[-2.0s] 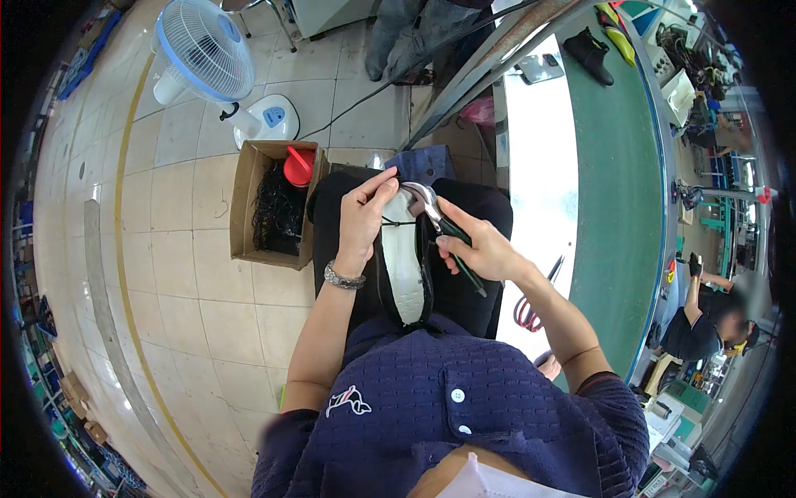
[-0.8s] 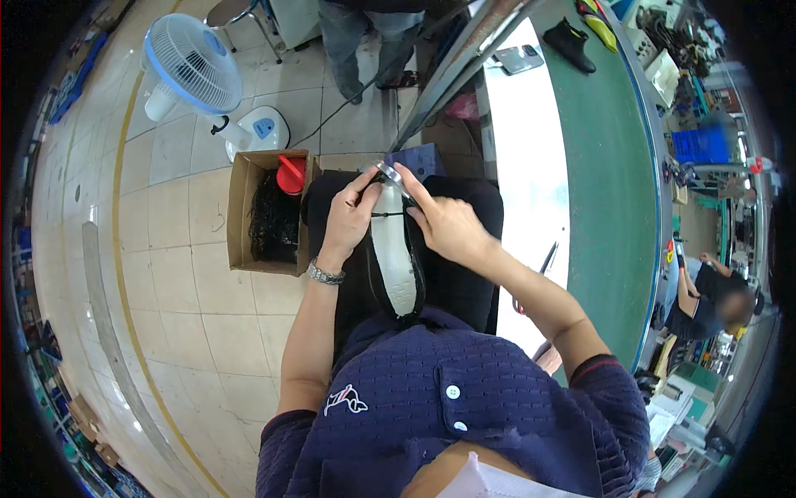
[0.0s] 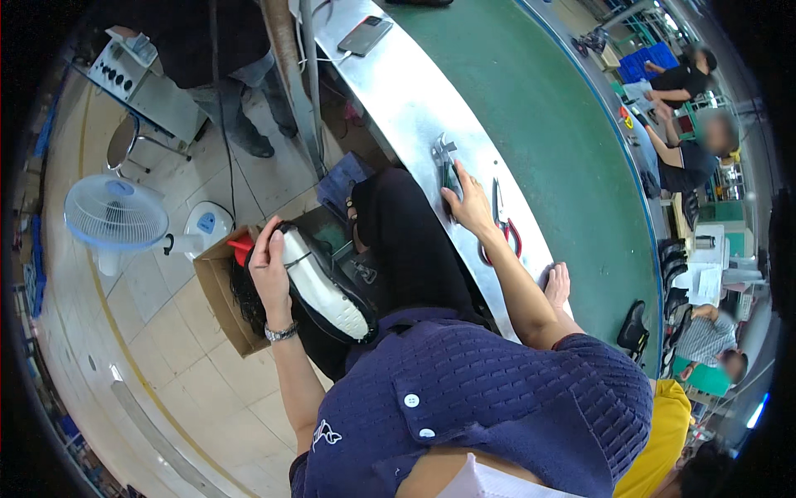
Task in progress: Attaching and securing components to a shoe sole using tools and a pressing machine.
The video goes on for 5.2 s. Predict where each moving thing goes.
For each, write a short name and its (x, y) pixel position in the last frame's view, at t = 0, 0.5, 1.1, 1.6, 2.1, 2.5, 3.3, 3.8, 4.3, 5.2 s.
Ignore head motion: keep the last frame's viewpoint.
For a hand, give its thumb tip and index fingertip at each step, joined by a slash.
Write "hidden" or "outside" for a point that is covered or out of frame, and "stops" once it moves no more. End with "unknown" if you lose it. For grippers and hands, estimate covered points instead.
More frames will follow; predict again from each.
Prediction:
black ankle boot with white insole: (326, 284) (327, 280) (327, 280) (325, 279) (322, 284) (322, 284) (337, 187) (331, 207) (341, 210) (331, 205)
green-handled lasting pliers: (449, 174) (449, 184) (449, 184) (449, 184) (449, 184) (449, 184) (453, 186) (392, 194) (383, 198) (365, 167)
red-handled scissors: (500, 230) (498, 232) (370, 309) (369, 294) (495, 217) (489, 216) (492, 226) stops
black zip tie: (297, 260) (300, 260) (305, 258) (299, 260) (193, 320) hidden hidden hidden hidden hidden
left hand: (277, 232)/(276, 218) (291, 260)/(283, 242) (293, 264)/(277, 246) (292, 265)/(281, 251) (163, 359)/(153, 341) (246, 292)/(213, 281) (320, 162)/(312, 175) (354, 230)/(316, 181) (354, 229)/(331, 192) (357, 214)/(333, 185)
right hand: (448, 190)/(462, 159) (499, 245)/(517, 235) (394, 302)/(396, 324) (374, 308)/(390, 320) (492, 224)/(505, 215) (480, 197)/(490, 185) (446, 183)/(449, 162) (375, 207)/(352, 177) (394, 211)/(368, 179) (370, 185)/(360, 150)

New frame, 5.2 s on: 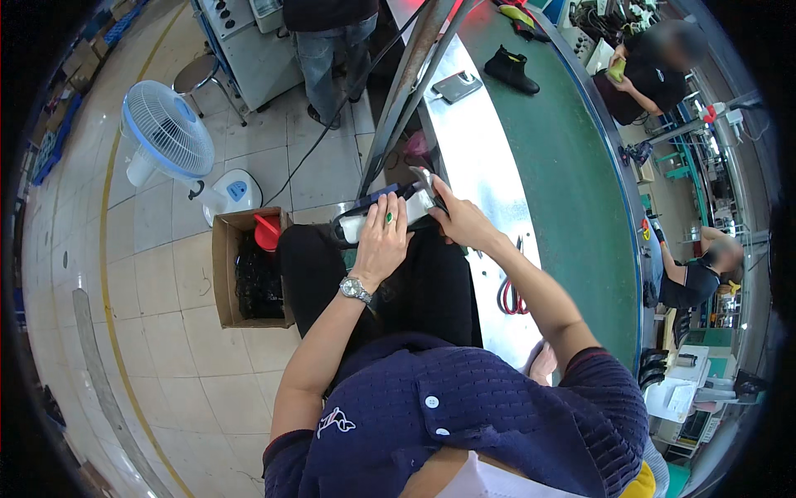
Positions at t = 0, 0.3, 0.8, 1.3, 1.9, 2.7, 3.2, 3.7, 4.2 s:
black ankle boot with white insole: (391, 215) (390, 215) (389, 215) (394, 215) (392, 212) (392, 210) (394, 211) (387, 229) (331, 275)
green-handled lasting pliers: (433, 194) (428, 199) (421, 185) (416, 186) (397, 200) (372, 208) (352, 217) (385, 189) (381, 282)
left hand: (407, 232)/(400, 199) (407, 233)/(398, 200) (408, 232)/(399, 205) (393, 237)/(382, 201) (393, 236)/(383, 207) (359, 246)/(353, 210) (358, 246)/(329, 200) (354, 248)/(325, 188) (312, 275)/(306, 268)
right hand: (431, 211)/(431, 179) (429, 217)/(423, 181) (424, 208)/(424, 166) (419, 222)/(411, 175) (410, 223)/(394, 174) (396, 234)/(368, 178) (377, 246)/(360, 190) (395, 216)/(376, 165) (397, 304)/(385, 271)

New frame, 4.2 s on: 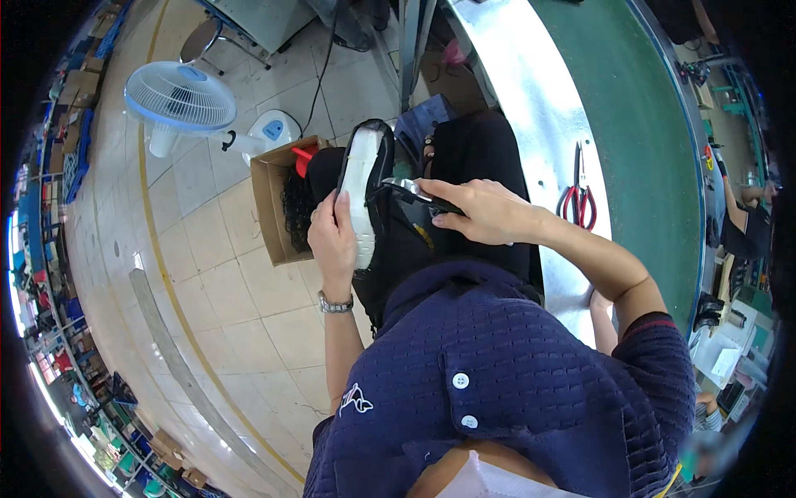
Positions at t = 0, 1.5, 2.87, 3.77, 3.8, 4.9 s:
black ankle boot with white insole: (364, 194) (397, 197) (394, 194) (397, 195) (397, 194) (393, 201)
green-handled lasting pliers: (420, 197) (367, 159) (364, 205) (361, 223) (368, 222) (389, 140)
left hand: (343, 197)/(338, 191) (384, 176)/(373, 156) (388, 225)/(381, 195) (413, 241)/(365, 189) (413, 241)/(365, 190) (386, 184)/(385, 172)
right hand: (439, 221)/(423, 183) (404, 165)/(353, 143) (405, 210)/(350, 189) (421, 226)/(357, 211) (422, 227)/(359, 212) (423, 161)/(378, 125)

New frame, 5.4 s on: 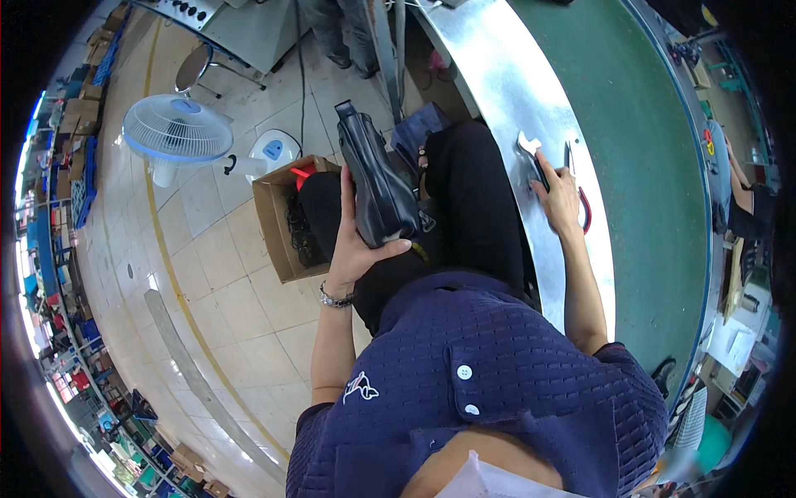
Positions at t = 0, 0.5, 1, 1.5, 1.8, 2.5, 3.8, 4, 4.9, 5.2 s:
black ankle boot with white insole: (377, 181) (403, 199) (445, 177) (636, 174) (642, 203) stops
black ankle boot with white insole: outside outside outside outside outside outside (396, 185) (331, 212) (387, 213) (391, 218)
green-handled lasting pliers: (537, 166) (537, 168) (537, 168) (537, 168) (537, 168) (537, 168) (533, 160) (532, 159) (403, 185) (407, 176)
left hand: (410, 246)/(349, 167) (416, 220)/(390, 177) (471, 238)/(414, 155) (358, 188)/(323, 160) (340, 195)/(313, 178) (351, 195)/(322, 174) (414, 247)/(371, 176) (332, 238)/(321, 220) (363, 178)/(337, 163) (354, 167)/(356, 158)
right hand: (533, 186)/(539, 156) (472, 194)/(467, 171) (464, 225)/(469, 174) (629, 174)/(654, 186) (595, 124)/(597, 119) outside (487, 115)/(493, 99) (527, 173)/(540, 150) (399, 190)/(395, 160) (396, 186)/(389, 156)

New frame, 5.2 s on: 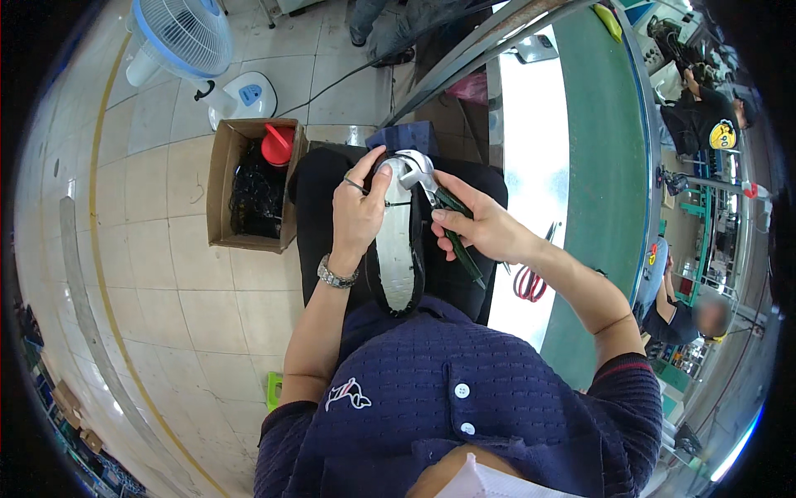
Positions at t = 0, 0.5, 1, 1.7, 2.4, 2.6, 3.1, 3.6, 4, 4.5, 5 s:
black ankle boot with white insole: (397, 237) (399, 238) (398, 235) (398, 236) (398, 232) (396, 232) (398, 237) (396, 237) (396, 233) (390, 227) (419, 240)
green-handled lasting pliers: (444, 208) (432, 204) (461, 141) (425, 166) (436, 160) (412, 163) (529, 206) (522, 214) stops
red-handled scissors: (534, 274) (534, 274) (534, 274) (534, 274) (534, 274) (534, 274) (534, 274) (533, 274) (469, 285) (427, 273) (504, 278)
black zip tie: (397, 204) (394, 204) (396, 199) (394, 196) (391, 196) (384, 196) (388, 200) (370, 200) (378, 202) (377, 204) (372, 222)
left hand: (386, 169)/(384, 157) (385, 166)/(380, 148) (387, 160)/(385, 146) (383, 161)/(383, 145) (380, 163)/(380, 147) (373, 165)/(375, 147) (386, 186)/(369, 149) (360, 196)/(365, 187) (364, 200)/(368, 201) (366, 206)/(367, 207) (349, 229)/(351, 221)
right hand: (436, 215)/(428, 177) (433, 227)/(432, 179) (456, 181)/(475, 118) (431, 191)/(438, 139) (429, 190)/(442, 139) (420, 185)/(418, 135) (516, 215)/(538, 198) (524, 285)/(526, 282) (506, 325)/(448, 305) (428, 289)/(424, 315) (489, 277)/(489, 275)

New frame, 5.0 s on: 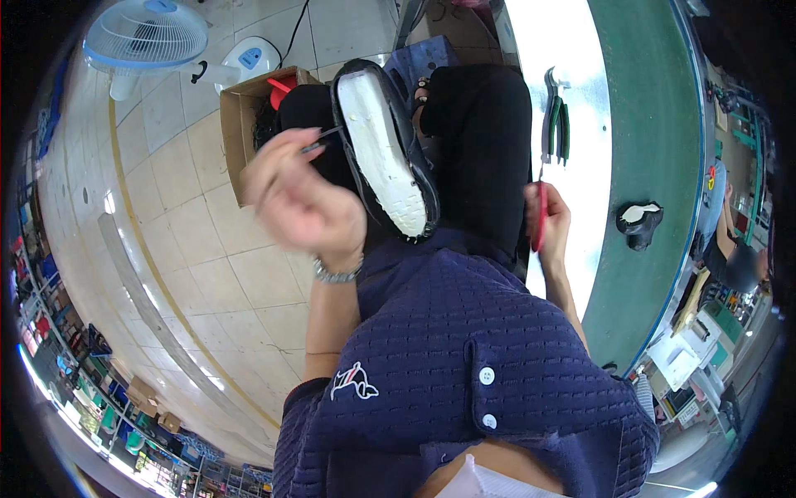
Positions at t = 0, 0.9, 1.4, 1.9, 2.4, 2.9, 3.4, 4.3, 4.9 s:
black ankle boot with white insole: (384, 149) (426, 133) (431, 56) (444, 52) (437, 74) (442, 67) (439, 67) (438, 68) (446, 67)
green-handled lasting pliers: (556, 117) (560, 92) (574, 154) (522, 89) (501, 97) outside (519, 61) (468, 37) (449, 55)
red-handled scissors: (541, 193) (594, 201) stops
left hand: (284, 156)/(297, 146) (436, 121)/(441, 82) (445, 26)/(439, 9) (439, 79)/(415, 14) (439, 106)/(438, 49) (453, 100)/(450, 52) (452, 97)/(448, 53) (455, 90)/(443, 57) (414, 94)/(410, 54)
right hand: (525, 193)/(525, 191) (540, 95)/(563, 88) (566, 144)/(557, 127) (491, 86)/(471, 44) (482, 116)/(486, 69) (504, 62)/(499, 1) (508, 68)/(504, 23) (487, 74)/(477, 10) (464, 92)/(456, 28)

